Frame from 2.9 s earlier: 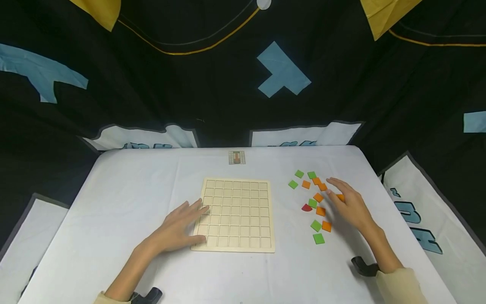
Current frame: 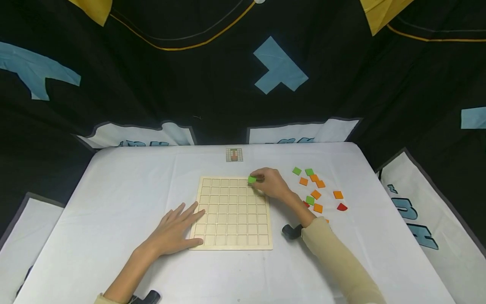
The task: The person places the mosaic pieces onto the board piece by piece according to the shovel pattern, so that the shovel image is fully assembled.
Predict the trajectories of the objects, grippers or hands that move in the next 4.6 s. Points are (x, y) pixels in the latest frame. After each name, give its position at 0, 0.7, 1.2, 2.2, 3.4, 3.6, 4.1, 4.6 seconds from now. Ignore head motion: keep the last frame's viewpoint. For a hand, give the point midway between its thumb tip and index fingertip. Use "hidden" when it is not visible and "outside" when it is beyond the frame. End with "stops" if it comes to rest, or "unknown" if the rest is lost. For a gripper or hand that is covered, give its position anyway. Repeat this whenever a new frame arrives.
green square tile: (252, 180) (243, 183) stops
green square tile: (296, 171) (296, 171) (296, 171) hidden (296, 170) (292, 169) (272, 167) (246, 174)
right hand: (246, 180) (238, 182) (237, 182) (272, 169) (289, 169) (285, 168) (264, 167) (240, 174)

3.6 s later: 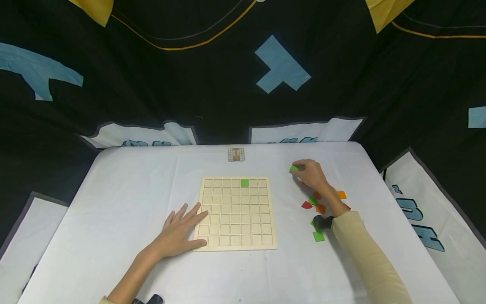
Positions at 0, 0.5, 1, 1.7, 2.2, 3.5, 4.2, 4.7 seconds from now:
green square tile: (294, 169) (274, 167) (248, 174) (236, 181) stops
right hand: (287, 168) (267, 167) (242, 174) (231, 181) (230, 182) (261, 170) (304, 170) (306, 173)

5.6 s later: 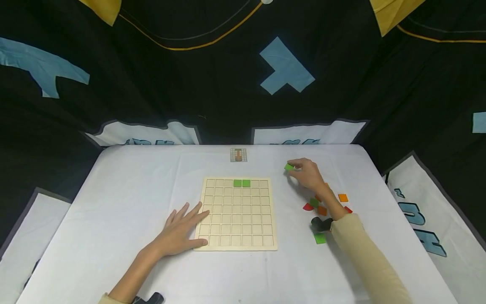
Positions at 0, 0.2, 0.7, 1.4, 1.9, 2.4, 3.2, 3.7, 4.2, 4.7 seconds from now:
green square tile: (289, 168) (274, 169) (247, 174) (229, 183) stops
right hand: (282, 167) (268, 168) (241, 173) (225, 181) (224, 182) (223, 183) (255, 173) (286, 177) (300, 183) (303, 183)

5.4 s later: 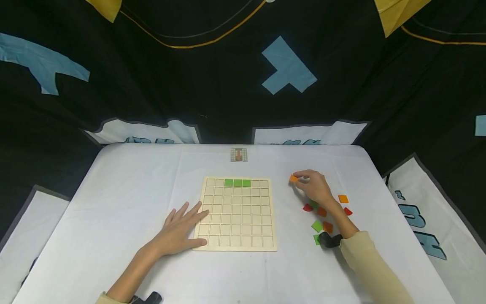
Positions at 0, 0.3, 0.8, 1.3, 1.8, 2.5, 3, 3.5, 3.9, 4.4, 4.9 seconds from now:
orange square tile: (294, 179) (277, 178) (249, 184) (239, 190) stops
right hand: (289, 179) (271, 179) (244, 184) (235, 188) (233, 189) (235, 187) (266, 176) (298, 174) (314, 179) (318, 187) (319, 189)

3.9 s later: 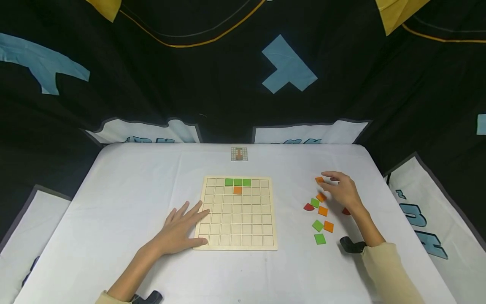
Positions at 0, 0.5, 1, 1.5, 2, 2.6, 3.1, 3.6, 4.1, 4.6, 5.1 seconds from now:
orange square tile: (326, 186) (326, 186) (325, 188) (314, 184) (288, 182) (253, 187) (244, 197) (241, 199) (240, 199) stops
right hand: (314, 179) (319, 187) (319, 188) (309, 185) (282, 182) (248, 187) (239, 196) (237, 199) (234, 199) (233, 199) (243, 194)

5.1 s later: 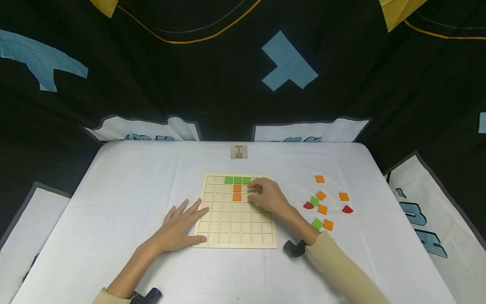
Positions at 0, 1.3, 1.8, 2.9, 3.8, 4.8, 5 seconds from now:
orange square tile: (320, 179) (320, 179) (319, 179) (279, 184) (241, 206) (237, 207) (236, 206)
right hand: (243, 192) (310, 178) (311, 179) (270, 184) (233, 205) (227, 206) (228, 206)

